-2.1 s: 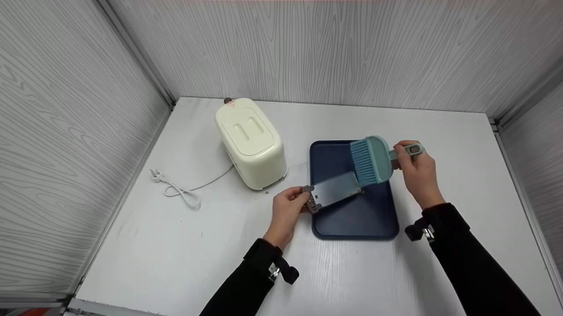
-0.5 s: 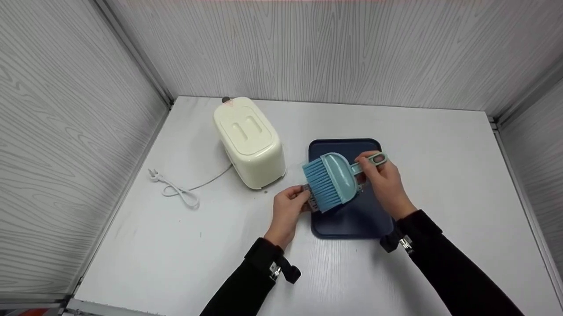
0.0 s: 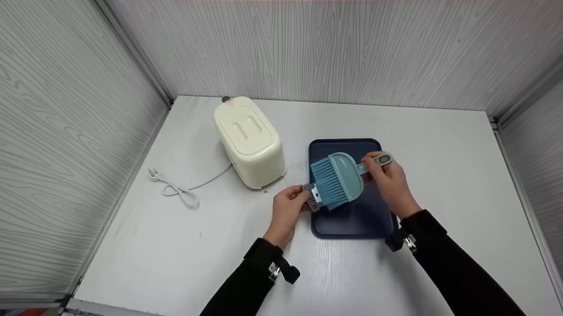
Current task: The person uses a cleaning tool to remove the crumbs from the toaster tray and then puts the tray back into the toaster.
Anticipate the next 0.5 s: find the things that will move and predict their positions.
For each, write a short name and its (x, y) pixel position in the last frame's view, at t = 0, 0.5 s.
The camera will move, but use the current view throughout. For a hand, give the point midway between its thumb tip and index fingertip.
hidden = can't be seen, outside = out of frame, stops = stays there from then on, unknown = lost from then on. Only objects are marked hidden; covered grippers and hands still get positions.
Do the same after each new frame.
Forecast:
teal hand brush: (344, 177) (355, 174)
right hand: (361, 156) (373, 153)

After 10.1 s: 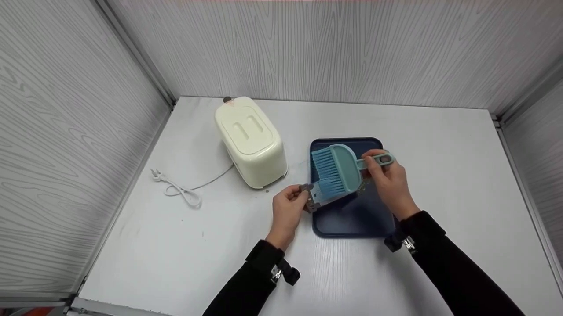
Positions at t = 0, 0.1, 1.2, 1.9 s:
teal hand brush: (344, 169) (347, 168) (368, 160) (377, 156)
right hand: (362, 154) (364, 153) (384, 147) (392, 145)

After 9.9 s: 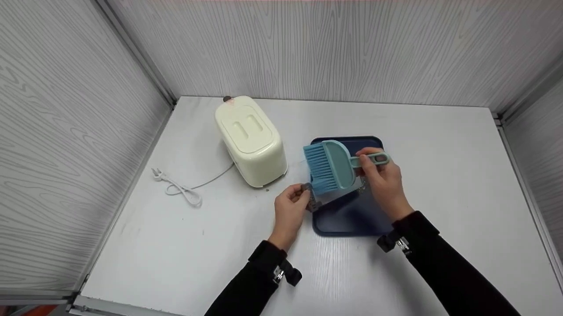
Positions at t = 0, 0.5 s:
teal hand brush: (337, 165) (350, 161)
right hand: (357, 152) (369, 148)

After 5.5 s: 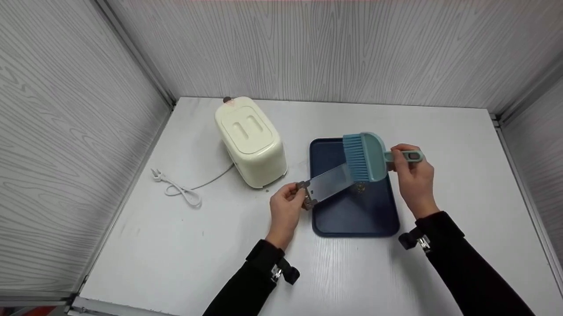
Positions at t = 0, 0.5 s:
teal hand brush: (372, 157) (345, 172)
metal toaster crumb tray: (328, 183) (314, 191)
right hand: (389, 147) (367, 158)

